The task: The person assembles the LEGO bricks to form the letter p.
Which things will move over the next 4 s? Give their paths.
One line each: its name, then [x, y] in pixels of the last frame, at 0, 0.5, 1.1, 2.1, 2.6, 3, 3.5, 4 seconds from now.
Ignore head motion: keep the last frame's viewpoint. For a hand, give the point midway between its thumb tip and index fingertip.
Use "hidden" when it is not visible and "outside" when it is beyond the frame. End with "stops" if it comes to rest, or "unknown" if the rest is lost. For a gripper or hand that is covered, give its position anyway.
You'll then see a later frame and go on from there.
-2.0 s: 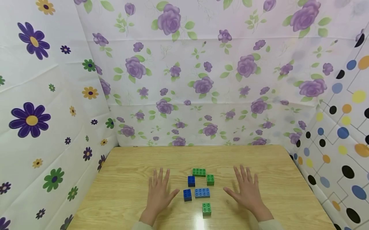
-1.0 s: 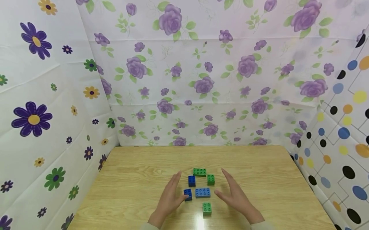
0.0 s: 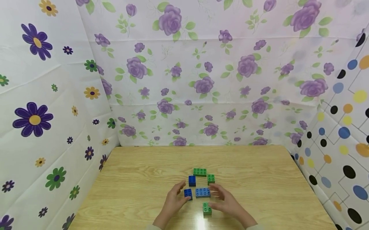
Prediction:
light green square brick: [207, 208] [207, 208] [207, 208] [207, 209] [206, 206] [203, 204] stops
right hand: [206, 190] [204, 196] [205, 201] [206, 204] [205, 202] [202, 200] stops

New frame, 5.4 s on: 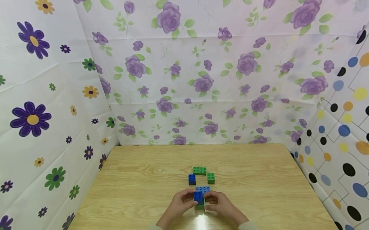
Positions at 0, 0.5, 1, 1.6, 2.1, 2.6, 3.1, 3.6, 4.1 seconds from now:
right hand: [200, 199] [200, 199] [200, 199] [201, 199] [200, 200] [201, 200] [201, 201] [200, 200] [205, 191]

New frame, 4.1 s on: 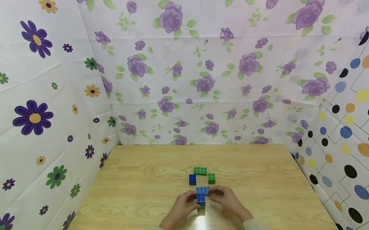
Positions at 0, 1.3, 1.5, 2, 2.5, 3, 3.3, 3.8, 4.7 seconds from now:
light blue long brick: [204, 190] [204, 191] [204, 191] [209, 190] [211, 186] [208, 188] [206, 192] stops
right hand: [206, 191] [202, 189] [203, 189] [207, 188] [209, 183] [207, 185] [205, 189] [204, 191] [201, 192]

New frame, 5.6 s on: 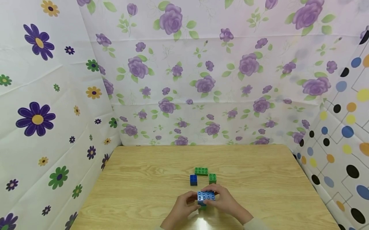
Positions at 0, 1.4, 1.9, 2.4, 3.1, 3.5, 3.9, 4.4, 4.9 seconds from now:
right hand: [200, 193] [200, 193] [200, 192] [204, 175] [194, 172] [191, 174] [191, 176] [191, 177] [192, 174]

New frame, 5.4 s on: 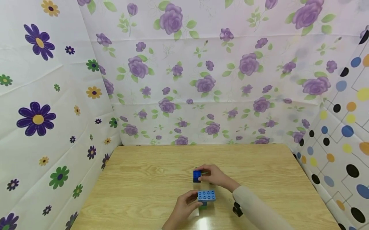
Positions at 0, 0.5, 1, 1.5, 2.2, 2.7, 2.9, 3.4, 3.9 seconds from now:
dark blue square brick: [197, 176] [199, 179] [201, 185] [203, 189] stops
right hand: [195, 172] [197, 175] [199, 179] [200, 183] [200, 186] stops

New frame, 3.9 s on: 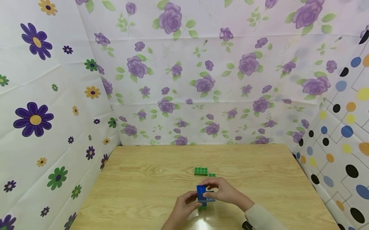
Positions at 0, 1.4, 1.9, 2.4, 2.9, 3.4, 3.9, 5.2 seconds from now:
green square brick: [212, 176] [212, 176] [212, 176] [212, 176] [212, 179] [212, 179] [212, 176] [215, 188]
right hand: [198, 187] [198, 189] [199, 188] [211, 169] [210, 173] [210, 176] [210, 172] [214, 183]

